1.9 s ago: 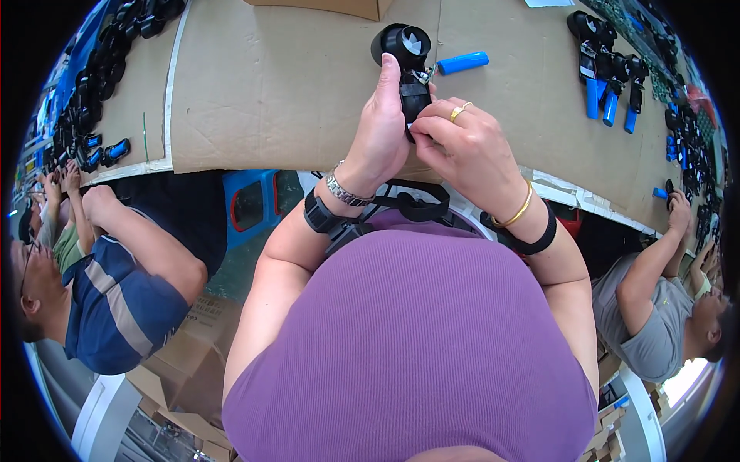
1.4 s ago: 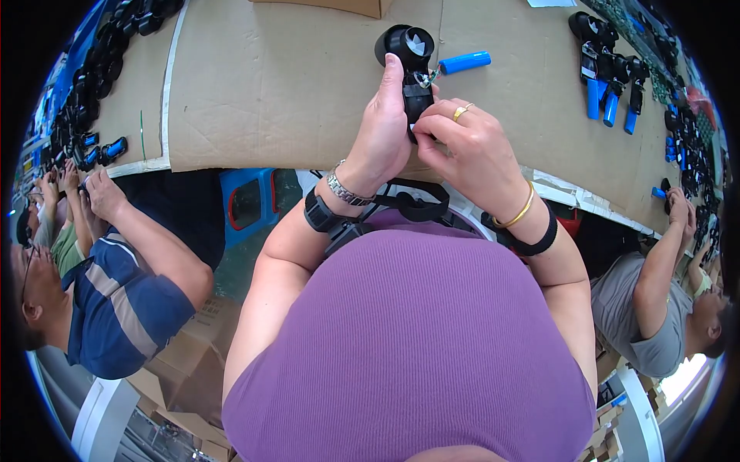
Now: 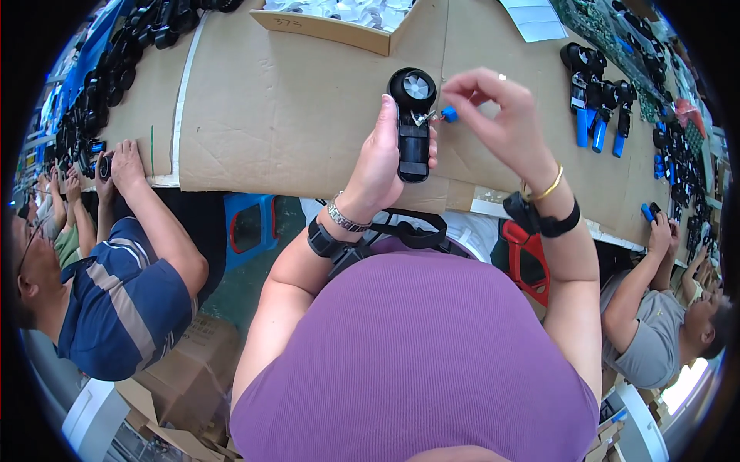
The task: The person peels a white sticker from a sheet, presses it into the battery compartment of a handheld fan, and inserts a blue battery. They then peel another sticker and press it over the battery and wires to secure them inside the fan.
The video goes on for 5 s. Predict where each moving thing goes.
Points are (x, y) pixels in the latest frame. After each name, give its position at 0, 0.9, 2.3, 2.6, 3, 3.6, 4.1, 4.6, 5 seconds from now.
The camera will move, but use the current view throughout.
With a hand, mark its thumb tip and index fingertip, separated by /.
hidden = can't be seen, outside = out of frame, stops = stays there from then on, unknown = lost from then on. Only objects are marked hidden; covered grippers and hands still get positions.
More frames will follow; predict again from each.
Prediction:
black handheld fan: (413, 122) (425, 131) (424, 131) (425, 132) (424, 132) (424, 126) (406, 114) stops
blue cylindrical battery: (451, 113) (451, 113) (451, 113) (451, 113) (451, 113) (460, 132) (458, 156) (454, 162) (464, 155)
left hand: (382, 96)/(432, 120) (385, 95)/(437, 134) (408, 112)/(441, 138) (419, 116)/(440, 137) (430, 123)/(436, 134) (430, 119)/(442, 129) (408, 101)/(428, 111) stops
right hand: (454, 99)/(450, 87) (438, 131)/(437, 120) (454, 139)/(456, 131) (452, 133)/(453, 129) (449, 135)/(449, 129) (470, 139)/(464, 116) (463, 173)/(459, 151) (467, 179)/(456, 164) (473, 176)/(466, 154)

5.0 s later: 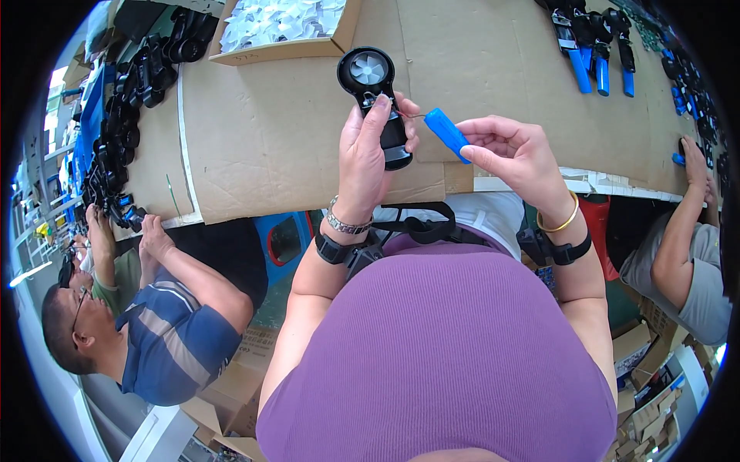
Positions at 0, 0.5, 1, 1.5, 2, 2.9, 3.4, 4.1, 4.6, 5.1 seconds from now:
black handheld fan: (378, 106) (380, 102) (379, 100) (379, 100) (378, 99) (375, 97) (371, 99) (240, 131) (237, 134) (235, 139)
blue cylindrical battery: (449, 135) (413, 128) (410, 123) (409, 121) (405, 121) (398, 123) (390, 122) (254, 149) (250, 154) (243, 155)
black handheld fan: (563, 21) (563, 21) (563, 21) (563, 21) (563, 21) (563, 21) (563, 21) (563, 21) (568, 11) (467, 63)
blue cylindrical battery: (579, 70) (579, 70) (579, 70) (579, 70) (579, 70) (579, 70) (579, 70) hidden hidden (548, 103)
left hand: (379, 95)/(399, 97) (377, 91)/(395, 93) (373, 89)/(397, 89) (375, 88)/(396, 91) (377, 88)/(396, 90) (370, 88)/(393, 89) (362, 92)/(392, 89) (235, 124)/(249, 126) (230, 132)/(226, 142) (410, 100)/(429, 97)
right hand: (465, 154)/(455, 132) (428, 151)/(423, 126) (425, 146)/(420, 120) (423, 141)/(419, 118) (420, 144)/(416, 120) (408, 135)/(415, 113) (392, 142)/(400, 122) (515, 39)/(526, 37) (543, 19)/(566, 21) (462, 77)/(483, 61)

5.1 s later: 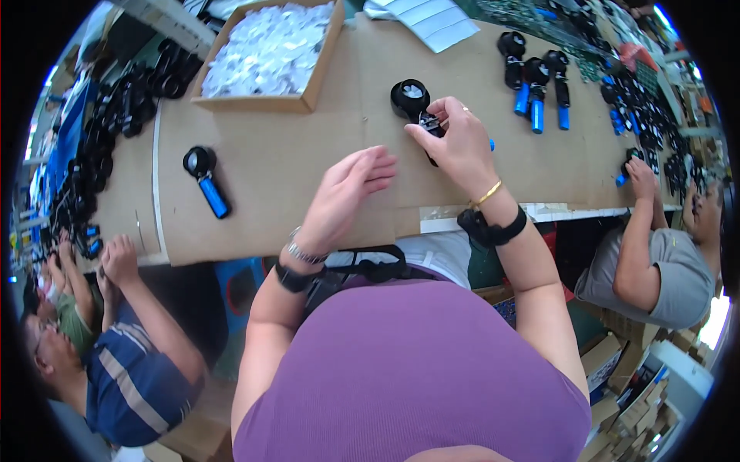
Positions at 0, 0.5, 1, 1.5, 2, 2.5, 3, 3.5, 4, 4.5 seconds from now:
black handheld fan: (423, 118) (349, 165) (337, 173) (351, 174) (353, 172) (353, 172) (354, 171) (356, 174) (347, 174) (344, 179)
blue cylindrical battery: (491, 146) (416, 173) (408, 152) (404, 136) stops
white sticker backing strip: hidden hidden (351, 174) (364, 175) (361, 176) (361, 176) (362, 175) (346, 139) (327, 98) hidden
white sticker backing strip: hidden (371, 195) (354, 203) (367, 205) (366, 207) (366, 207) (366, 205) (366, 203) stops
left hand: (369, 150)/(386, 148) (351, 149)/(377, 158) (331, 153)/(364, 165) (332, 148)/(381, 155) (334, 152)/(387, 164) (333, 152)/(386, 164) (337, 153)/(387, 161) (336, 152)/(384, 156) (338, 150)/(374, 158) (340, 152)/(376, 160)
right hand: (416, 129)/(434, 113) (381, 187)/(381, 151) (404, 163)/(396, 144) (387, 184)/(380, 172) (369, 184)/(368, 177) (369, 182)/(370, 177) (369, 182)/(370, 177) (370, 183)/(368, 176) (344, 97)/(342, 91) (309, 51)/(311, 48)

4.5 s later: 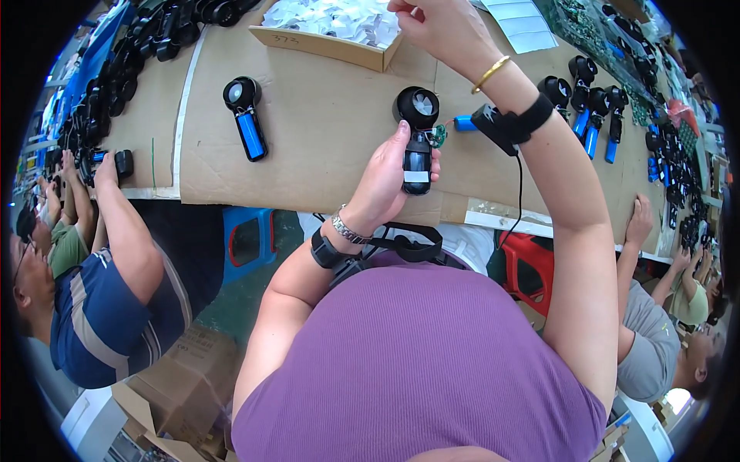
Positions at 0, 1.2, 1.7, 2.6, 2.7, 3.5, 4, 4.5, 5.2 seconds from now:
black handheld fan: (416, 139) (417, 132) (416, 132) (412, 131) (411, 130) (421, 135) (427, 142) (430, 143) (432, 148)
left hand: (400, 121)/(433, 139) (398, 117)/(430, 126) (396, 116)/(428, 127) (394, 117)/(425, 135) (395, 116)/(426, 134) (401, 116)/(437, 134) (401, 116)/(440, 143) (401, 115)/(443, 145) (405, 123)/(445, 151)
right hand: (401, 13)/(403, 11) (425, 178)/(426, 173) (424, 173)/(426, 167) (381, 5)/(383, 5) (387, 16)/(388, 14) (469, 140)/(466, 126) (460, 147)/(458, 134) (453, 148)/(452, 140) (453, 152)/(451, 142)

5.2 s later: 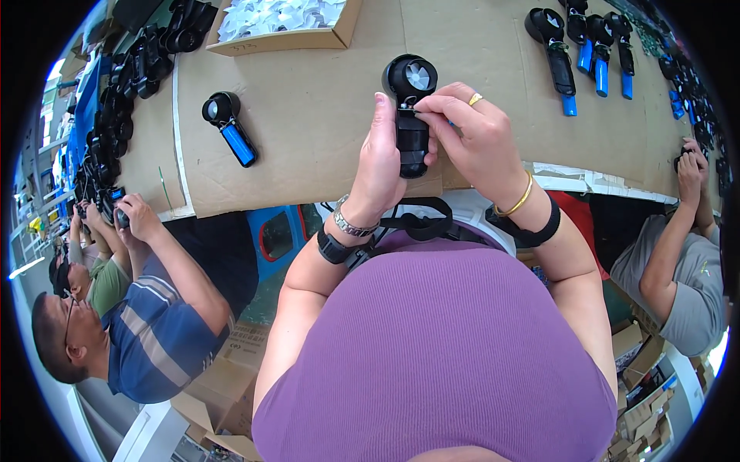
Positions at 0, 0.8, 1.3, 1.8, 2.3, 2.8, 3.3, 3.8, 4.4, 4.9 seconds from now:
black handheld fan: (410, 114) (405, 112) (398, 109) (397, 112) (399, 110) (399, 107) (393, 99) (372, 93) stops
blue cylindrical battery: (452, 83) (452, 83) hidden hidden hidden hidden (451, 103) (448, 118) (436, 133) (442, 119)
left hand: (375, 96)/(427, 113) (396, 97)/(423, 114) (380, 96)/(416, 108) (389, 98)/(414, 116) (371, 95)/(413, 117) (394, 97)/(414, 113) (386, 86)/(413, 102) (362, 81)/(395, 88) (353, 77)/(392, 82) (363, 78)/(395, 84)
right hand: (431, 116)/(426, 106) (424, 114)/(427, 101) (429, 114)/(429, 102) (425, 112)/(422, 106) (423, 115)/(418, 105) (421, 109)/(418, 104) (448, 106)/(439, 86) (460, 132)/(462, 112) (451, 147)/(440, 131) (451, 140)/(447, 123)

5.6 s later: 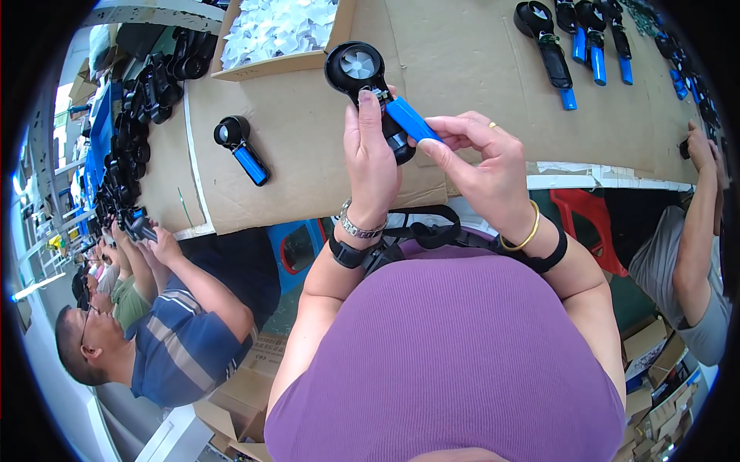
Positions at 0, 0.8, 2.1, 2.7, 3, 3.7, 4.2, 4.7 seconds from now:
black handheld fan: (371, 100) (377, 99) (376, 99) (375, 102) (366, 100) (284, 127) (266, 135) (265, 132)
blue cylindrical battery: (414, 122) (409, 121) (400, 123) (393, 125) (386, 124) (300, 143) (283, 155) (277, 150)
left hand: (360, 92)/(388, 91) (363, 90)/(390, 89) (356, 95)/(395, 89) (359, 96)/(396, 93) (357, 96)/(391, 89) (300, 124)/(288, 126) (270, 137)/(249, 137) (358, 112)/(359, 96)
right hand: (428, 147)/(429, 122) (419, 143)/(420, 121) (403, 143)/(415, 113) (396, 139)/(406, 124) (391, 142)/(402, 123) (431, 125)/(430, 110) (532, 76)/(544, 67) (536, 69)/(564, 55)

